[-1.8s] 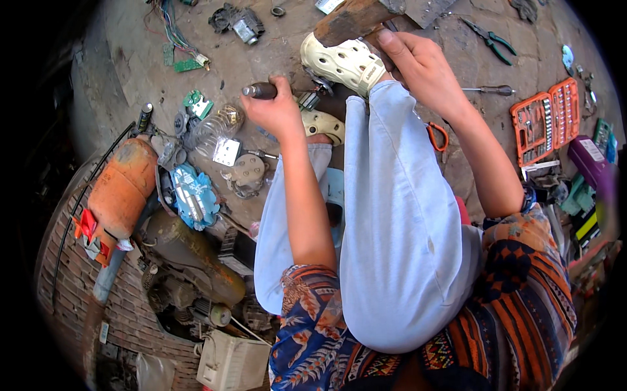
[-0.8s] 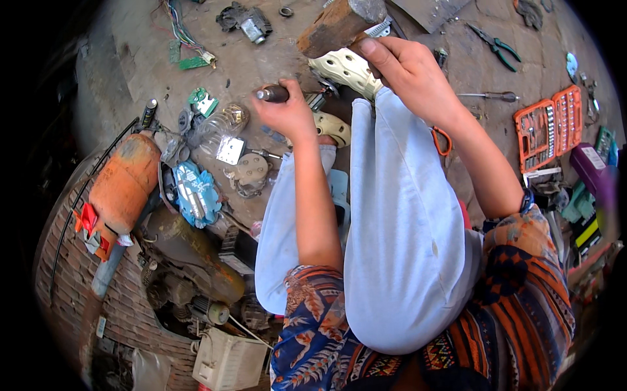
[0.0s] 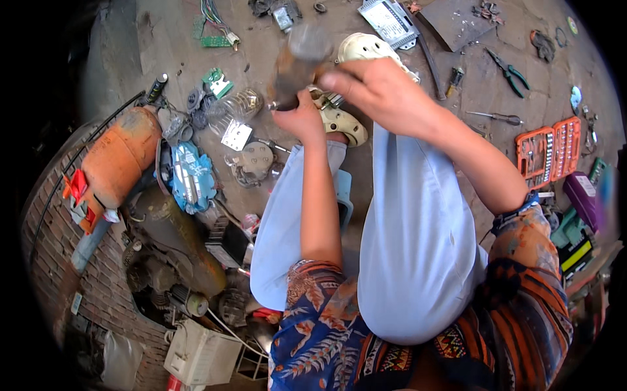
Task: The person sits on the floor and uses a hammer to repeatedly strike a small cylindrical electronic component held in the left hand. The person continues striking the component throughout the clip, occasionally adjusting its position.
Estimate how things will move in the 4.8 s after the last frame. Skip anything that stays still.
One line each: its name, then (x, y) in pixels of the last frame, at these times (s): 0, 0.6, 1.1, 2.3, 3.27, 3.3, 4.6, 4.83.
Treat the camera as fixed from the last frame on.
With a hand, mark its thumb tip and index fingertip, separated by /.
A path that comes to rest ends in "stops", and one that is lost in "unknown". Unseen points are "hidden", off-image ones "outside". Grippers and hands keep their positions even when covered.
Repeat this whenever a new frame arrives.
rusty sledge hammer: (299, 64) (312, 32) (335, 26) (335, 22) (408, 51) (409, 50) (457, 75) (471, 95)
screwdriver with thick brown handle: (284, 102) (305, 85) (301, 90) (291, 106) (286, 106) (287, 105) (265, 129) (327, 101)
left hand: (301, 89)/(293, 87) (314, 72)/(301, 77) (312, 76)/(298, 81) (297, 90)/(301, 96) (295, 87)/(298, 95) (297, 87)/(299, 95) (276, 107)/(276, 112) (335, 105)/(319, 94)
right hand: (322, 86)/(342, 92) (337, 62)/(364, 71) (359, 57)/(383, 70) (358, 49)/(390, 68) (425, 73)/(433, 98) (424, 73)/(433, 99) (467, 93)/(466, 117) (479, 109)/(477, 131)

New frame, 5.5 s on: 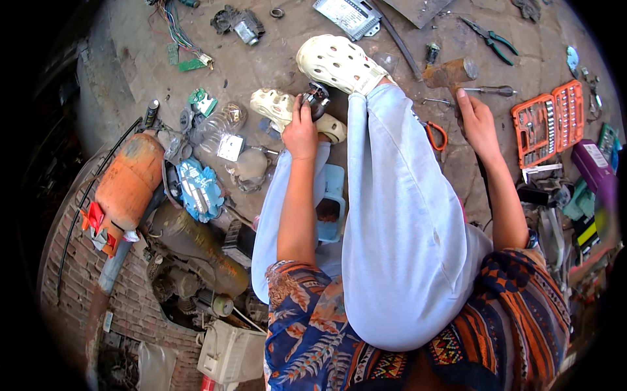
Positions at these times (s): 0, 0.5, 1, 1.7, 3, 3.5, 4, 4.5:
rusty sledge hammer: (450, 73) (438, 78) (438, 76) (432, 80) (433, 73) (434, 72) (426, 72) (421, 73)
screwdriver with thick brown handle: (311, 103) (314, 102) (245, 121) (267, 104) (358, 131) (357, 130) (361, 120) (355, 134)
left hand: (308, 115)/(304, 103) (314, 109)/(304, 98) (241, 108)/(249, 108) (276, 85)/(278, 90) (359, 116)/(348, 115) (357, 115)/(347, 112) (361, 107)/(350, 107) (356, 116)/(344, 117)
right hand: (459, 90)/(459, 115) (447, 96)/(450, 117) (446, 94)/(450, 116) (441, 96)/(448, 118) (445, 91)/(446, 115) (443, 91)/(446, 115) (438, 91)/(441, 113) (433, 90)/(437, 112)

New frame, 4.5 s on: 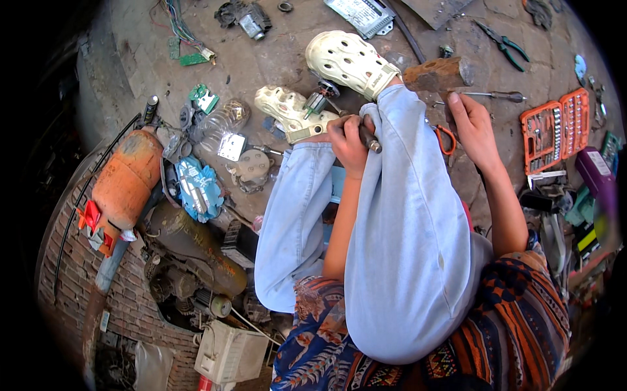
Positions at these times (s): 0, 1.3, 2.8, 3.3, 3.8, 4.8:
rusty sledge hammer: (438, 75) (381, 94) (381, 107) (423, 107) (346, 111) (436, 61)
screwdriver with thick brown handle: (366, 136) (300, 135) (334, 118) (317, 133) (268, 149) (300, 126)
left hand: (368, 117)/(356, 118) (316, 120)/(308, 121) (339, 102)/(331, 102) (324, 111)/(318, 118) (276, 132)/(275, 138) (310, 105)/(306, 113)
right hand: (450, 94)/(451, 116) (398, 106)/(399, 90) (404, 104)/(405, 90) (435, 114)/(434, 101) (368, 118)/(376, 100) (451, 78)/(443, 90)

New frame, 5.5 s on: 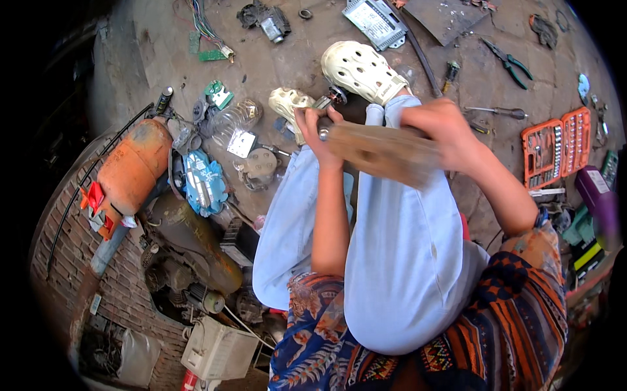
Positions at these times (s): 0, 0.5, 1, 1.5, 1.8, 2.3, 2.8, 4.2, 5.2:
rusty sledge hammer: (382, 153) (410, 56) (385, 108) (339, 80) (425, 64) (421, 79) (420, 64) (387, 41) (391, 44)
screwdriver with thick brown handle: (324, 126) (294, 140) (296, 140) (276, 148) (275, 135) (288, 108) (308, 91) (289, 95) (305, 109)
left hand: (329, 110)/(324, 117) (303, 118)/(299, 126) (302, 121)/(299, 126) (280, 129)/(281, 130) (286, 114)/(287, 123) (307, 90)/(297, 100) (322, 80)/(310, 90) (304, 81)/(293, 94) (318, 93)/(310, 104)
right hand: (395, 145)/(408, 130) (419, 80)/(424, 84) (397, 122)/(404, 112) (360, 95)/(377, 95) (437, 83)/(445, 98) (435, 95)/(443, 114) (434, 84)/(443, 107) (402, 64)/(405, 82) (403, 67)/(403, 79)

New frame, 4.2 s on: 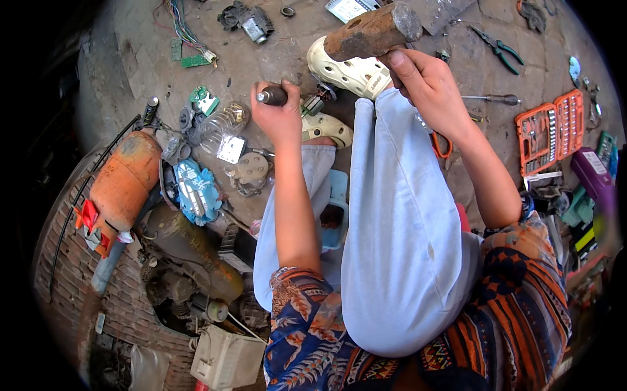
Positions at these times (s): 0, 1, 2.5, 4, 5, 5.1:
rusty sledge hammer: (372, 33) (376, 36) (386, 51) (251, 53) (434, 60) (434, 60)
screwdriver with thick brown handle: (274, 96) (292, 109) (292, 110) (292, 108) (273, 135) (274, 137)
left hand: (288, 81)/(278, 95) (303, 92)/(296, 104) (302, 94)/(294, 106) (304, 99)/(301, 108) (281, 112)/(285, 122) (279, 116)/(284, 125)
right hand: (389, 55)/(393, 74) (390, 59)/(392, 72) (402, 70)/(412, 91) (292, 93)/(315, 80) (445, 82)/(446, 100) (445, 82)/(446, 101)

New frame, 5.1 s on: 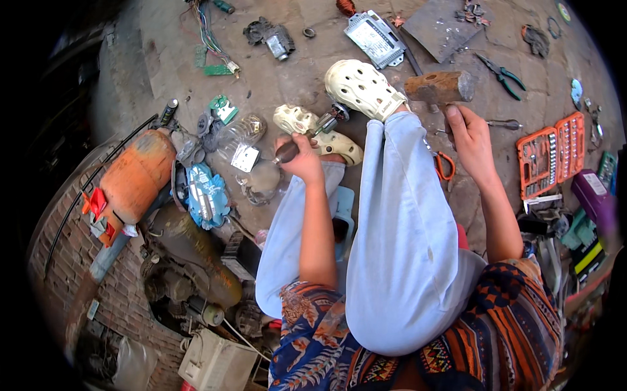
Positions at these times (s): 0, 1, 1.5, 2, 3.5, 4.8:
rusty sledge hammer: (439, 87) (440, 89) (431, 93) (454, 100) (466, 147) (459, 113)
screwdriver with thick brown handle: (288, 151) (300, 136) (288, 143) (262, 161) (322, 122) (222, 241)
left hand: (295, 131)/(299, 140) (310, 120)/(307, 130) (297, 125)/(300, 132) (263, 141)/(265, 142) (328, 132)/(313, 118) (237, 233)/(222, 225)
right hand: (448, 107)/(448, 125) (450, 108)/(451, 130) (442, 111)/(444, 131) (462, 119)/(462, 138) (467, 158)/(475, 169) (454, 121)/(460, 121)

